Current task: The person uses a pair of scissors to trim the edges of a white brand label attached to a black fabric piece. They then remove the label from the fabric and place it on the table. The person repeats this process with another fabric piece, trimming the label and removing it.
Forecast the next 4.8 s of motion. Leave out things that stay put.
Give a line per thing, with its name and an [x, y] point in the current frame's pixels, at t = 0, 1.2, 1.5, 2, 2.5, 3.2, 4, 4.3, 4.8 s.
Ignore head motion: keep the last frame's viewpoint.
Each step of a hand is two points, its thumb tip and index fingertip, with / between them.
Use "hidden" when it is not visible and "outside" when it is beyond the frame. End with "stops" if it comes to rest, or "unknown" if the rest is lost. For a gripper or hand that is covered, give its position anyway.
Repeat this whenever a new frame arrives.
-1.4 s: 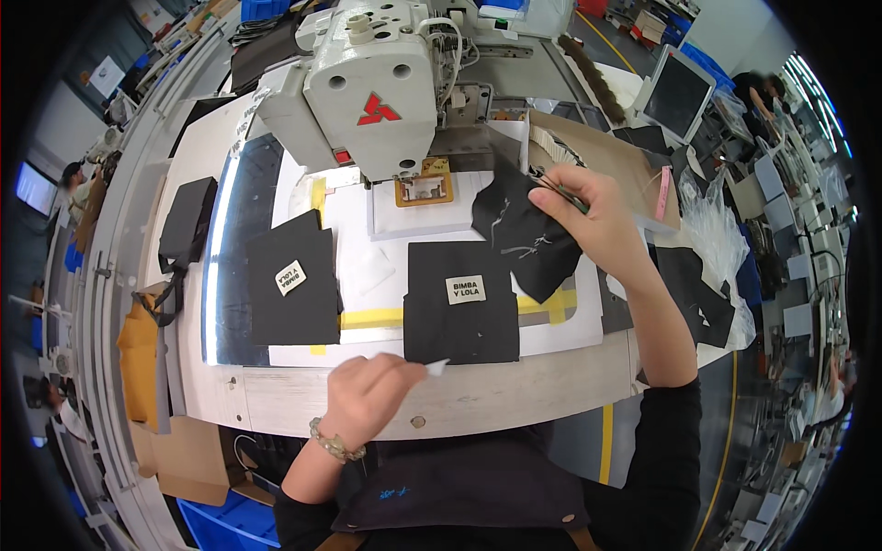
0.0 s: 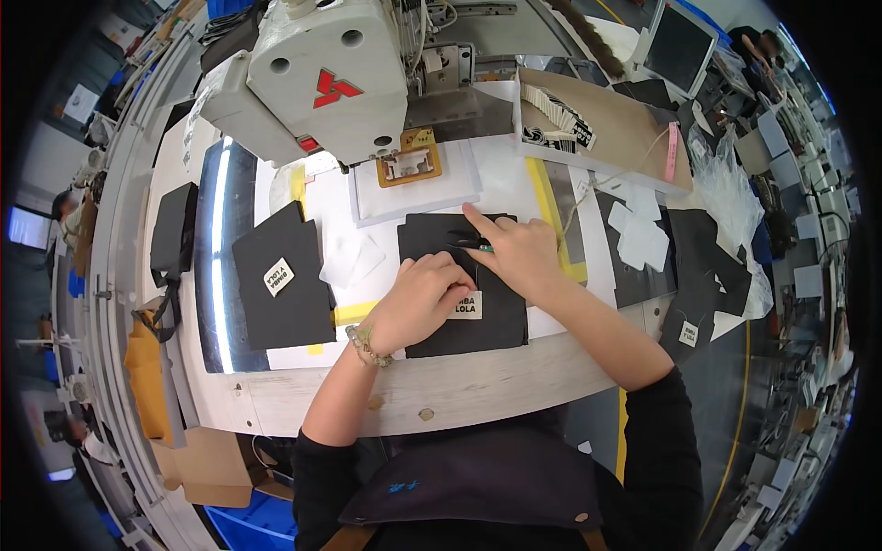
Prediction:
white BIMBA Y LOLA label: [464, 304] [473, 415] [438, 373] [474, 375] stops
green-handled thread snips: [471, 242] [472, 243] [509, 246] [567, 252] [575, 257] stops
left hand: [464, 295]/[466, 291] [456, 420]/[464, 420] [435, 377]/[433, 371] [458, 334]/[446, 315] [425, 303]/[421, 302] [439, 318]/[436, 316] [430, 325]/[426, 325] [432, 323]/[428, 323] [440, 403]/[424, 401]
right hand: [473, 254]/[469, 210] [470, 254]/[469, 211] [495, 255]/[501, 210] [522, 302]/[523, 271] [504, 324]/[497, 299] [485, 305]/[487, 300] [482, 302]/[486, 291] [498, 292]/[504, 287] [511, 441]/[528, 432]

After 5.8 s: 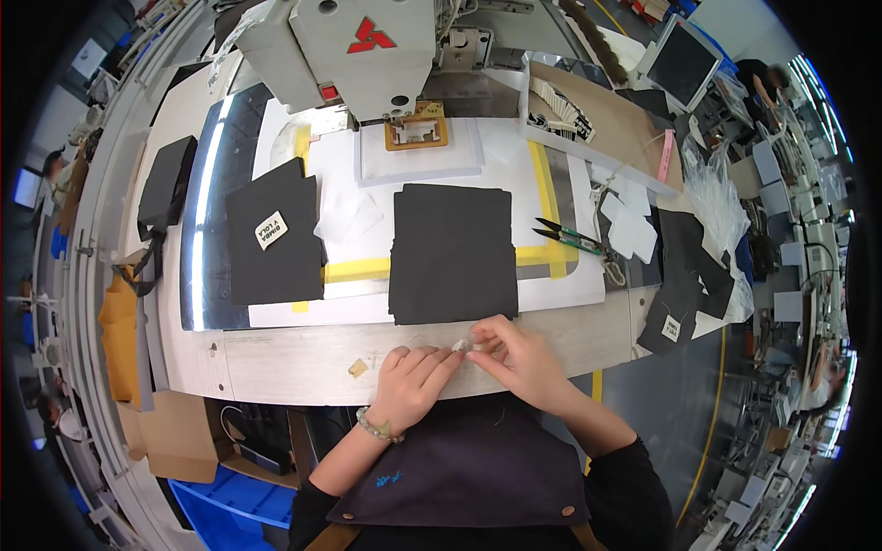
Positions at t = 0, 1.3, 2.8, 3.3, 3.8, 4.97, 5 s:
white BIMBA Y LOLA label: [464, 347] [489, 274] [449, 387] [462, 371] stops
left hand: [447, 368]/[458, 352] [438, 394]/[446, 395] [426, 367]/[426, 363] [442, 436]/[426, 426] [449, 373]/[445, 360] [454, 377]/[441, 370] [452, 377]/[442, 373]
right hand: [477, 354]/[479, 333] [507, 272]/[507, 270] [449, 382]/[455, 371] [464, 369]/[475, 359] [470, 382]/[475, 370] [467, 377]/[477, 363] [467, 376]/[477, 362]

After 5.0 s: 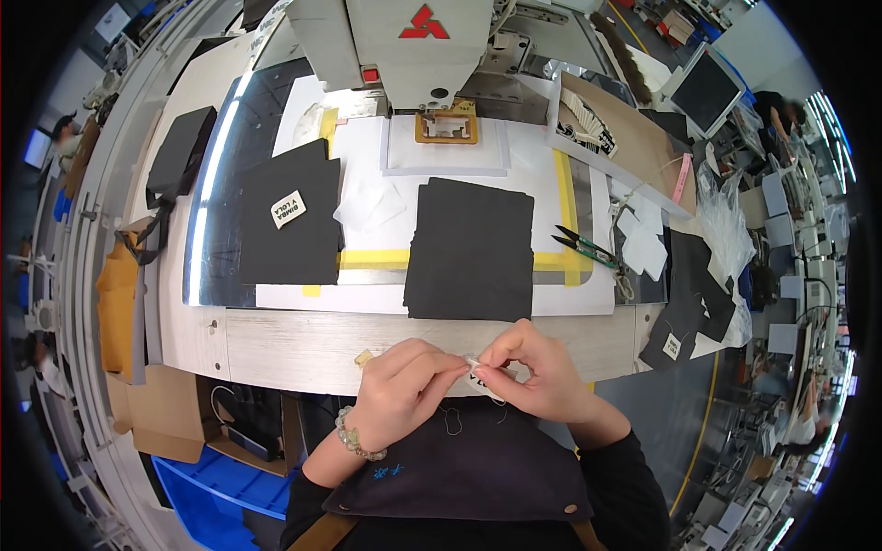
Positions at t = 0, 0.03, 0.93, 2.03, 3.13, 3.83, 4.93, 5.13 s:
white BIMBA Y LOLA label: [478, 373] [478, 373] [475, 333] [477, 335] [480, 332] [473, 332] [484, 341] [487, 355]
left hand: [466, 375]/[455, 367] [464, 374]/[455, 369] [488, 390]/[471, 370] [480, 367]/[470, 361] [472, 394]/[457, 390] [490, 362]/[480, 352] [467, 359]/[466, 357] [461, 360]/[461, 357]
right hand: [479, 375]/[491, 362] [479, 375]/[490, 362] [484, 325]/[489, 314] [484, 329]/[493, 315] [490, 329]/[497, 317] [486, 337]/[491, 322] [495, 334]/[496, 315] [490, 347]/[494, 327]

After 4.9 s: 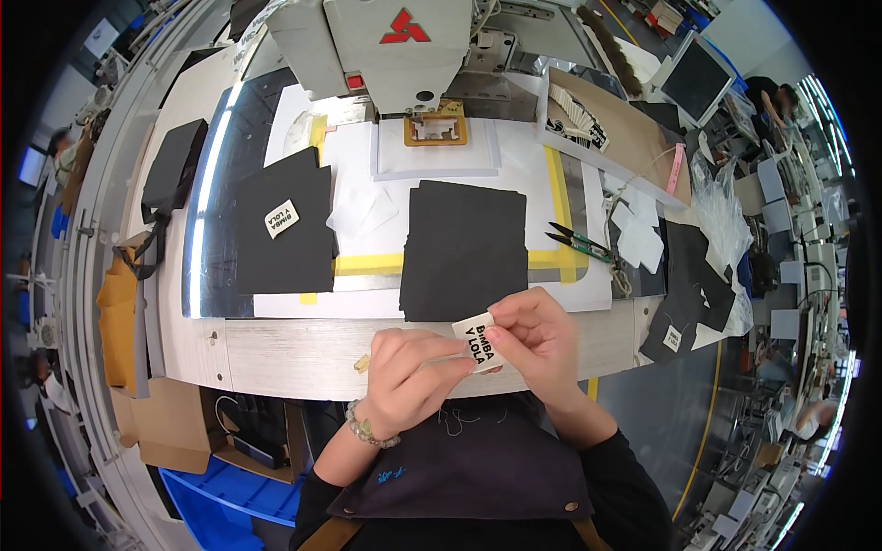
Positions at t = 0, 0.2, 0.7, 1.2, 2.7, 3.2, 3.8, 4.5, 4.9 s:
white BIMBA Y LOLA label: [478, 343] [482, 356] [483, 393] [484, 393] [362, 288] stops
green-handled thread snips: [580, 242] [580, 242] [580, 242] [580, 242] [580, 242] [580, 242] [580, 242] [567, 257] [578, 281]
black fabric piece with label and white backing: [674, 321] [674, 321] [674, 321] [674, 321] [674, 321] [670, 334] [480, 382] [450, 342] [452, 334]
left hand: [463, 361]/[462, 359] [458, 362]/[457, 360] [469, 379]/[474, 370] [460, 384]/[469, 377] [408, 375]/[394, 373] [436, 358]/[427, 350] [463, 390]/[469, 367] [435, 314]/[451, 318] [457, 339]/[454, 315]
right hand: [491, 335]/[490, 316] [486, 348]/[489, 328] [479, 390]/[486, 380] [476, 391]/[483, 384] [529, 271]/[530, 242] [683, 356]/[680, 352] [522, 431]/[519, 429] [562, 261]/[574, 248] [574, 285]/[587, 277]

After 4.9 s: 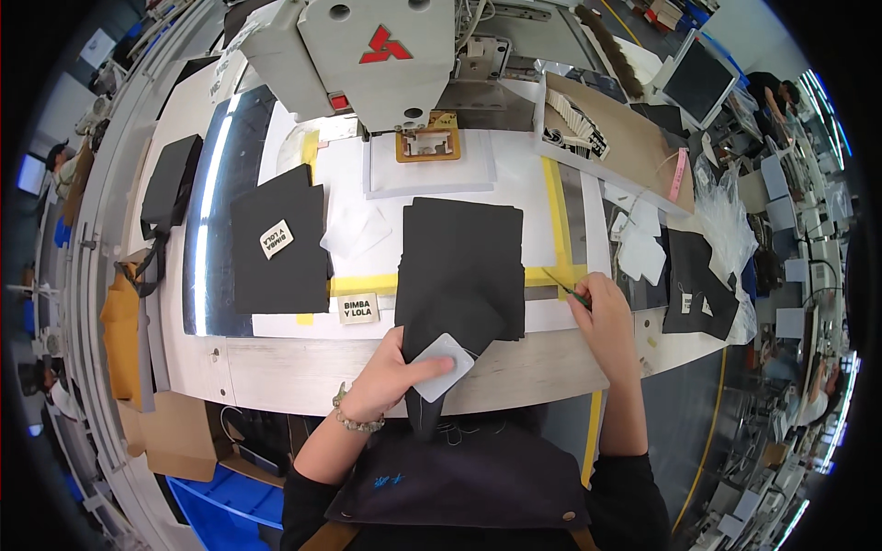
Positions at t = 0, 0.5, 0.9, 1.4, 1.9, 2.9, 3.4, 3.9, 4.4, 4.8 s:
green-handled thread snips: [576, 295] [514, 374] [501, 368] [499, 369] [497, 374] [500, 368] [510, 370] [509, 371] stops
black fabric piece with label and white backing: [448, 351] [448, 357] [452, 348] [451, 351] [450, 356] [451, 354] [453, 350] [440, 346] [430, 351] [429, 353]
left hand: [451, 359]/[449, 334] [455, 364]/[456, 352] [448, 364]/[448, 356] [447, 367]/[448, 356] [450, 381]/[450, 367] [451, 374]/[451, 365] [459, 378]/[454, 350] [446, 367]/[431, 323] [450, 375]/[435, 333] [451, 379]/[440, 341]
right hand: [572, 299]/[584, 290] [504, 377]/[498, 352] [490, 372]/[481, 351] [492, 371]/[483, 350] [499, 375]/[474, 364] [487, 371]/[478, 358] [493, 373]/[491, 352] [501, 374]/[496, 356] [500, 377]/[494, 358] [500, 378]/[492, 362]

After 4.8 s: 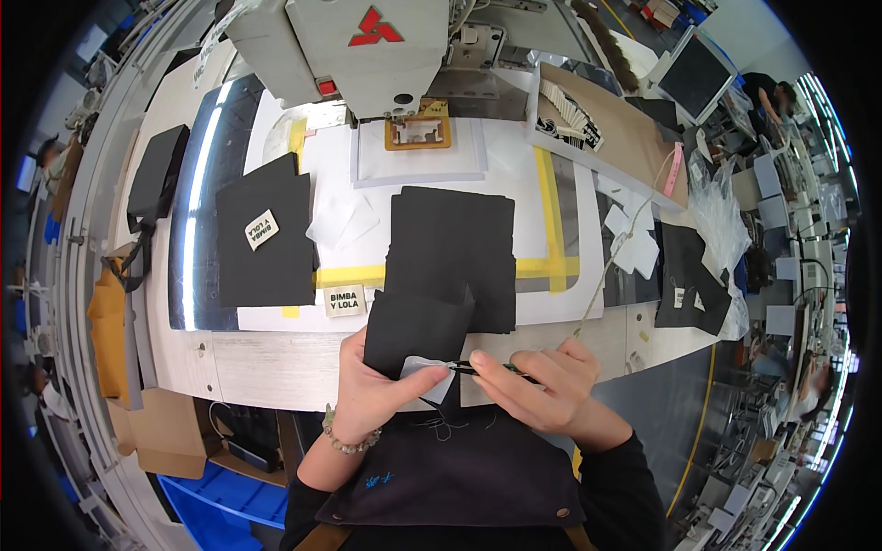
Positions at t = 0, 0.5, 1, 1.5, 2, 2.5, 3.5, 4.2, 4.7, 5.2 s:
green-handled thread snips: [496, 369] [496, 369] [500, 375] [503, 367] [503, 365] [497, 365] [547, 323] [484, 345] stops
black fabric piece with label and white backing: [419, 347] [419, 347] [422, 349] [425, 348] [424, 346] [421, 348] [468, 313] [443, 306] stops
left hand: [442, 374]/[430, 335] [444, 374]/[430, 336] [449, 381]/[436, 340] [450, 381]/[437, 337] [450, 377]/[436, 335] [447, 379]/[433, 338] [441, 336]/[435, 335] [431, 335]/[431, 333] stops
right hand: [492, 373]/[484, 357] [499, 370]/[487, 358] [499, 368]/[478, 369] [506, 364]/[482, 359] [499, 365]/[480, 355] [505, 375]/[475, 358] [519, 322]/[520, 298] [469, 351]/[471, 325] stops

